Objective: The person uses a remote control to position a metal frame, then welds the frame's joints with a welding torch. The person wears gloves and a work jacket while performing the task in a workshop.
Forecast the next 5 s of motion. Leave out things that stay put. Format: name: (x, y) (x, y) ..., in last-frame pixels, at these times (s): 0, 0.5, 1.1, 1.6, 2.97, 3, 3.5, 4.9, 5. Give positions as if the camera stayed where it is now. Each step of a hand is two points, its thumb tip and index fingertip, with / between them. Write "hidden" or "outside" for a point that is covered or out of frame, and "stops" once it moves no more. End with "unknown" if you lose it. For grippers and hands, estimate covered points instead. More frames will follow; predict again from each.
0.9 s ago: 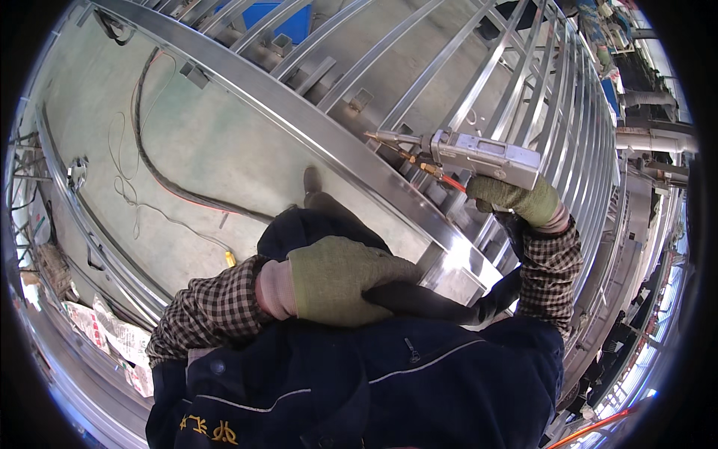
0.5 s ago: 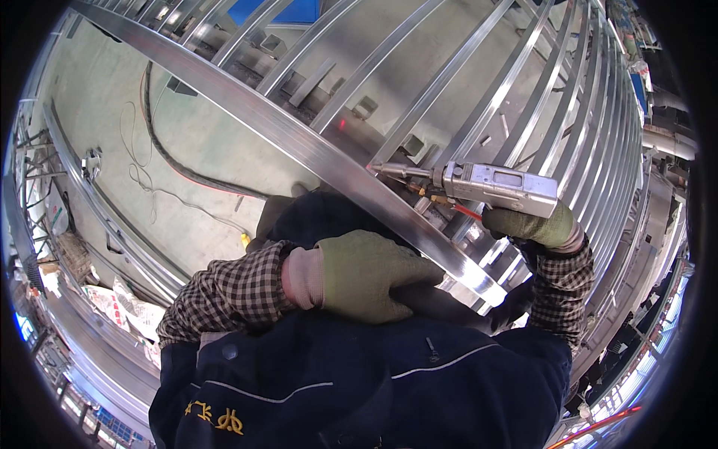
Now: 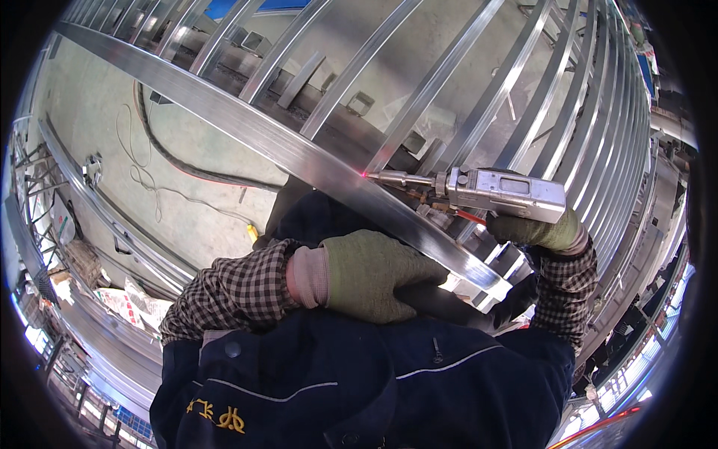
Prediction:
silver welding torch: (499, 193) (499, 193) (499, 196) (502, 199) (502, 191) (502, 191) (500, 192) (459, 152) (461, 153)
black sheathed torch cable: (440, 305) (439, 299) (440, 298) (441, 300) (440, 296) (440, 296) (437, 295) (394, 280) (395, 281)
left hand: (408, 310)/(435, 278) (411, 304)/(437, 274) (415, 303)/(440, 270) (415, 304)/(439, 272) (411, 304)/(442, 270) (411, 305)/(442, 270) (407, 301)/(440, 267) (362, 293)/(400, 249) (361, 291)/(399, 247)
right hand: (498, 227)/(482, 197) (496, 228)/(482, 183) (496, 231)/(487, 190) (500, 234)/(491, 191) (497, 229)/(484, 179) (497, 229)/(483, 179) (497, 230)/(487, 176) (457, 190)/(436, 141) (460, 194)/(439, 145)

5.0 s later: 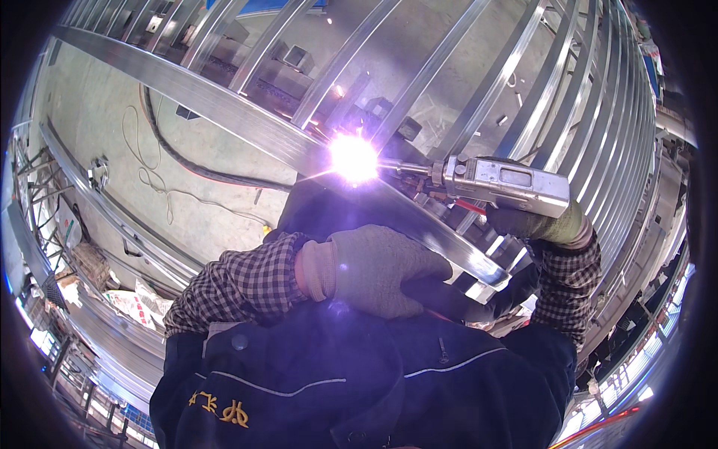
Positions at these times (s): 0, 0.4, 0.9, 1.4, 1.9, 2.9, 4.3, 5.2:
silver welding torch: (501, 185) (502, 189) (502, 193) (506, 196) (486, 160) (453, 120) (463, 139) (396, 88)
black sheathed torch cable: (442, 299) (443, 300) (444, 300) (446, 300) (431, 292) (416, 279) (417, 280) (338, 280)
left hand: (413, 309)/(444, 268) (415, 311)/(445, 271) (420, 307)/(447, 274) (427, 301)/(443, 277) (405, 303)/(436, 264) (390, 292)/(423, 241) (390, 290)/(421, 247) (309, 292)/(348, 237)
right hand: (499, 222)/(483, 176) (498, 223)/(488, 177) (498, 224)/(488, 181) (500, 227)/(492, 180) (481, 199)/(464, 147) (451, 155)/(431, 129) (468, 179)/(442, 133) (389, 142)/(379, 90)

